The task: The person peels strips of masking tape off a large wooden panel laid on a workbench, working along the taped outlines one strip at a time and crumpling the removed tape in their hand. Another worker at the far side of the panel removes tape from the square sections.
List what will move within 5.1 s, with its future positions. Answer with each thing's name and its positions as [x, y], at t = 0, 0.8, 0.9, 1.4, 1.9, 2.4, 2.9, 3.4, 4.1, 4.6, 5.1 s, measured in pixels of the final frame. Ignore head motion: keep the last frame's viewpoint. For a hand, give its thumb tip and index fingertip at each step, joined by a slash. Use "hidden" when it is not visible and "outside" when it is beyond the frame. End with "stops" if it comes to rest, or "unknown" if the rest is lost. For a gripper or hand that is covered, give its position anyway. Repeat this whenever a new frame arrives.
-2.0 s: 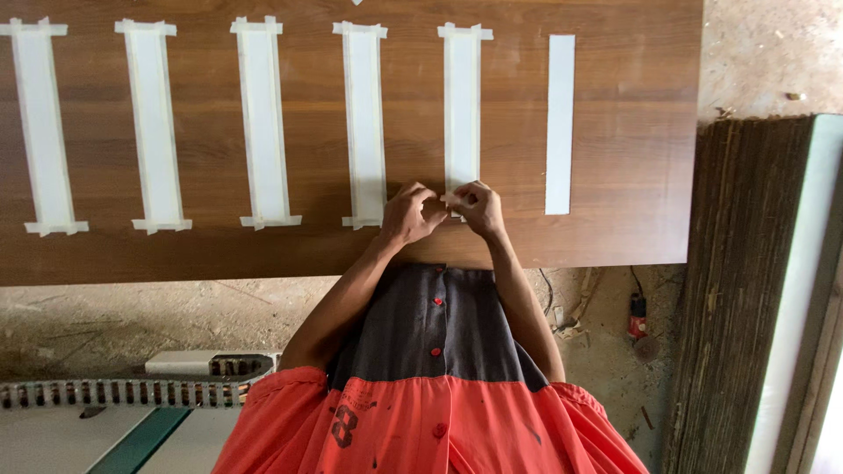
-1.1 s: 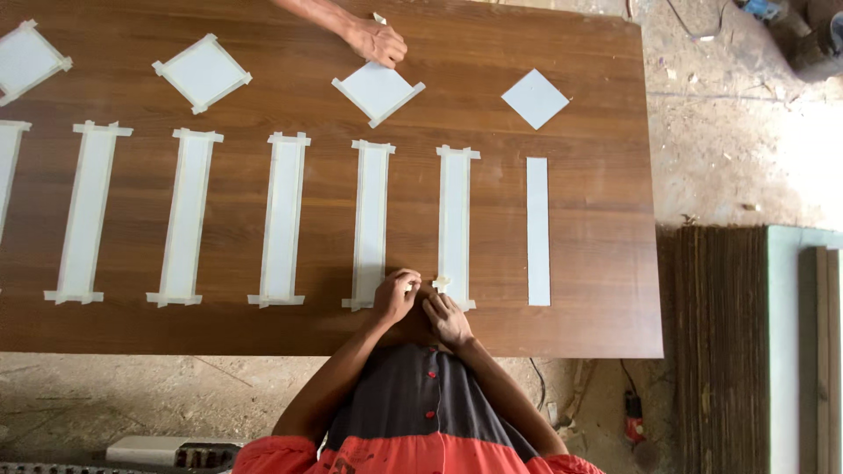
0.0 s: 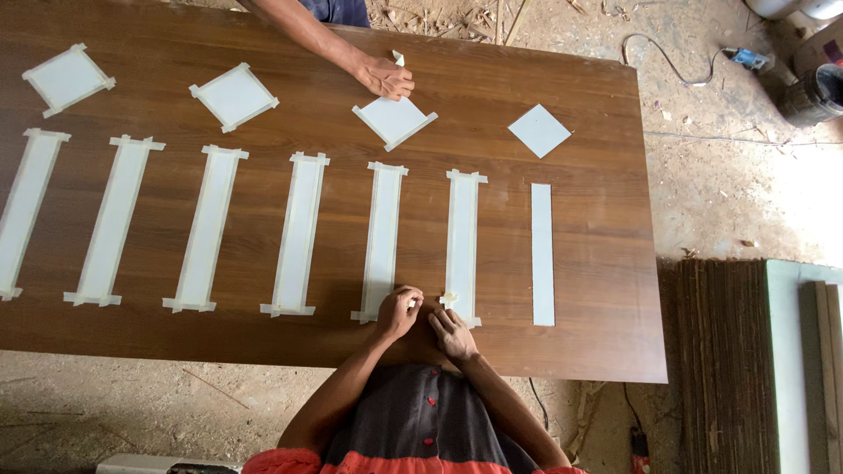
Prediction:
crumpled masking tape wad: [412, 303] [400, 305] [398, 305] [399, 304] [398, 304] [398, 305] [395, 307] stops
left hand: [423, 298]/[422, 295] [413, 300]/[411, 298] [413, 301]/[411, 299] [413, 298]/[411, 297] [414, 297]/[412, 295] [412, 300]/[411, 296] [408, 301]/[406, 297] [409, 297]/[407, 294] [413, 292]/[409, 291] [419, 288]/[414, 285] [422, 280]/[417, 278]
right hand: [434, 330]/[425, 308] [436, 331]/[426, 305] [436, 332]/[428, 305] [435, 330]/[427, 306] [442, 315]/[441, 305] [437, 314]/[437, 310] [440, 321]/[432, 310] [438, 323]/[431, 307] [435, 329]/[430, 307] [434, 331]/[429, 311] [431, 319]/[432, 308]

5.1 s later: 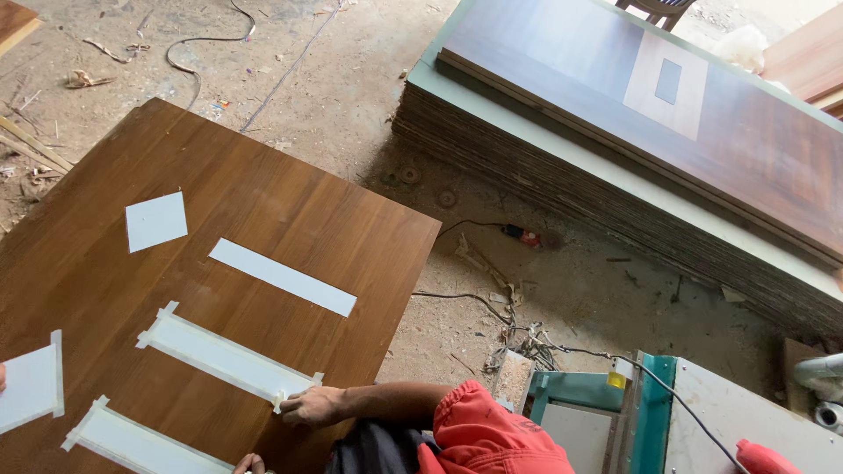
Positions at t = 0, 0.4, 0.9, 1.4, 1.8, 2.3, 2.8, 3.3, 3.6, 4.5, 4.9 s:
masking tape strip with crumpled end: [211, 371] [211, 371] [211, 371] [211, 371] [211, 371] [275, 398] [282, 401] [280, 402] [281, 401] [279, 393] [269, 397]
left hand: [248, 419]/[244, 423] [249, 438]/[244, 441] [244, 449]/[241, 450] [296, 403]/[272, 399] [281, 403]/[281, 399] [282, 401]/[256, 395] [295, 404]/[248, 394] [290, 404]/[242, 396] [283, 404]/[239, 396] [276, 396]/[270, 393] [272, 400]/[262, 391]
right hand: [289, 429]/[278, 424] [292, 427]/[276, 422] [307, 419]/[297, 422] [288, 389]/[300, 382] [290, 386]/[283, 380] [271, 413]/[275, 399] [262, 378]/[269, 379] [264, 376]/[272, 375] [268, 380]/[268, 378] [270, 379]/[268, 375] [271, 411]/[258, 395]

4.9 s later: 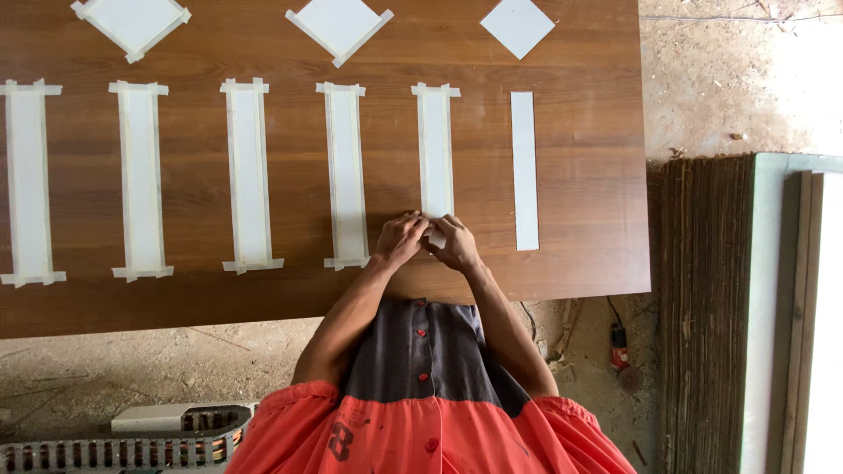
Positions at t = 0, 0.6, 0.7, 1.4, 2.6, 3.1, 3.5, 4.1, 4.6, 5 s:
crumpled masking tape wad: hidden hidden hidden hidden [425, 192] [419, 191] [414, 190] [402, 186] [419, 158] [404, 141]
masking tape strip with crumpled end: [428, 226] [429, 209] [429, 207] [428, 203] [427, 189] [426, 185] [420, 186] [418, 166] [425, 162] [413, 130]
left hand: [424, 229]/[429, 217] [435, 236]/[421, 200] [437, 235]/[425, 199] [430, 201]/[428, 194] [420, 195]/[422, 183] [418, 195]/[421, 179] [412, 189]/[414, 181] [427, 197]/[416, 177] [422, 162]/[418, 154] [425, 135]/[411, 137]
right hand: [421, 236]/[428, 218] [415, 207]/[422, 199] [417, 203]/[422, 196] [424, 206]/[427, 197] [429, 196]/[431, 192] [431, 205]/[432, 191] [423, 200]/[426, 183] [422, 182]/[430, 178] [424, 172]/[433, 168] [423, 159]/[430, 147]

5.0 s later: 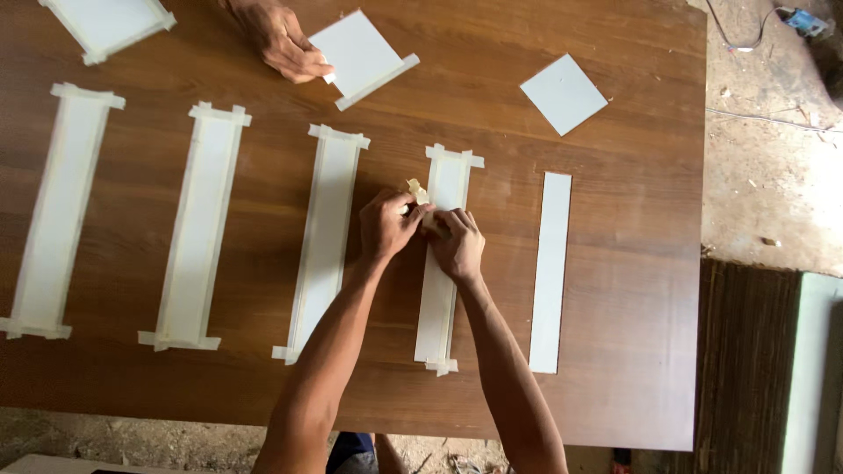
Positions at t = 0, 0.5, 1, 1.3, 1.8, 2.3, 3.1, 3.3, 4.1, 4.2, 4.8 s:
crumpled masking tape wad: [407, 208] [416, 184] [433, 185] [428, 177] [421, 178] [438, 144] [431, 135] [428, 136] [440, 132] [431, 132] [425, 107]
masking tape strip with crumpled end: [420, 195] [433, 192] [445, 195] [435, 184] [426, 177] [442, 148] [441, 123] [445, 122] [450, 120] [446, 117] [439, 94]
left hand: [434, 206]/[416, 204] [439, 228]/[423, 186] [424, 201]/[427, 192] [426, 196]/[422, 189] [434, 206]/[419, 165] [430, 169]/[431, 156] [434, 167]/[431, 129] [433, 152]/[431, 134] [428, 147]/[433, 139] [431, 140]/[433, 134] [434, 106]/[423, 108]
right hand: [426, 232]/[437, 219] [438, 205]/[439, 191] [435, 208]/[437, 199] [428, 204]/[440, 194] [437, 177]/[441, 176] [432, 174]/[444, 164] [438, 147]/[439, 140] [436, 144]/[441, 138] [442, 154]/[448, 139] [434, 155]/[444, 137] [456, 116]/[464, 97]

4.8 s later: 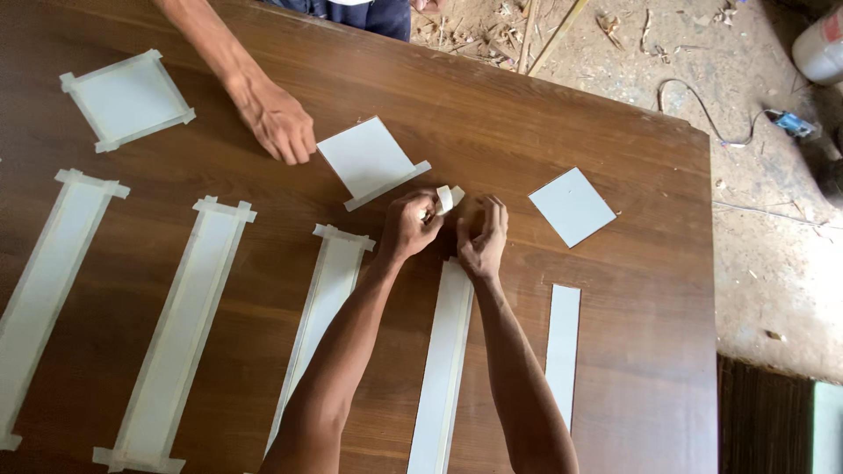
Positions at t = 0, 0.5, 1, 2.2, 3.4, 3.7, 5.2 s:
crumpled masking tape wad: [433, 209] [443, 223] [373, 322] [329, 297] stops
left hand: [442, 209]/[431, 211] [438, 230]/[442, 215] [376, 329]/[366, 313] [336, 305]/[314, 286] stops
right hand: [464, 221]/[473, 204] [470, 217]/[476, 201] [459, 298]/[472, 269] [448, 264]/[450, 263] [454, 261]/[454, 264] [460, 264]/[460, 260] [468, 261]/[485, 265]

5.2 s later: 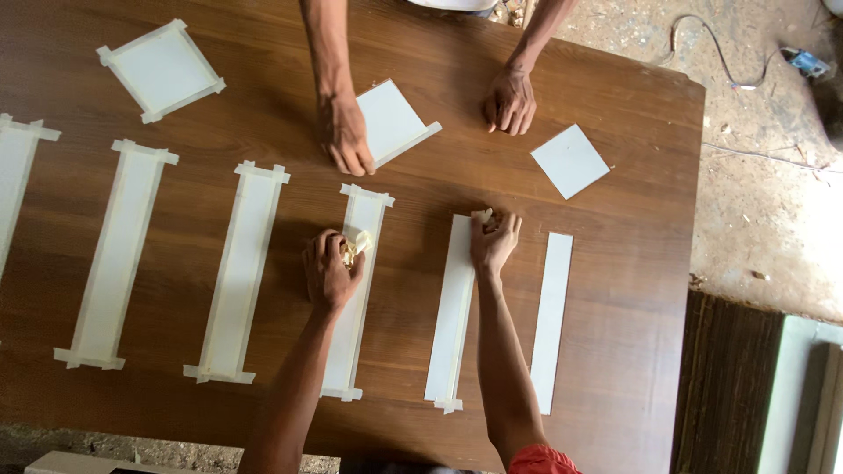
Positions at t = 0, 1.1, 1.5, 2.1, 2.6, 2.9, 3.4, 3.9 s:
right hand: [475, 214]/[490, 217] [519, 223]/[520, 221] [487, 216]/[490, 195] [486, 221]/[483, 202] [489, 215]/[486, 204] [488, 217]/[485, 214] [484, 216]/[489, 210] [482, 217]/[479, 214]

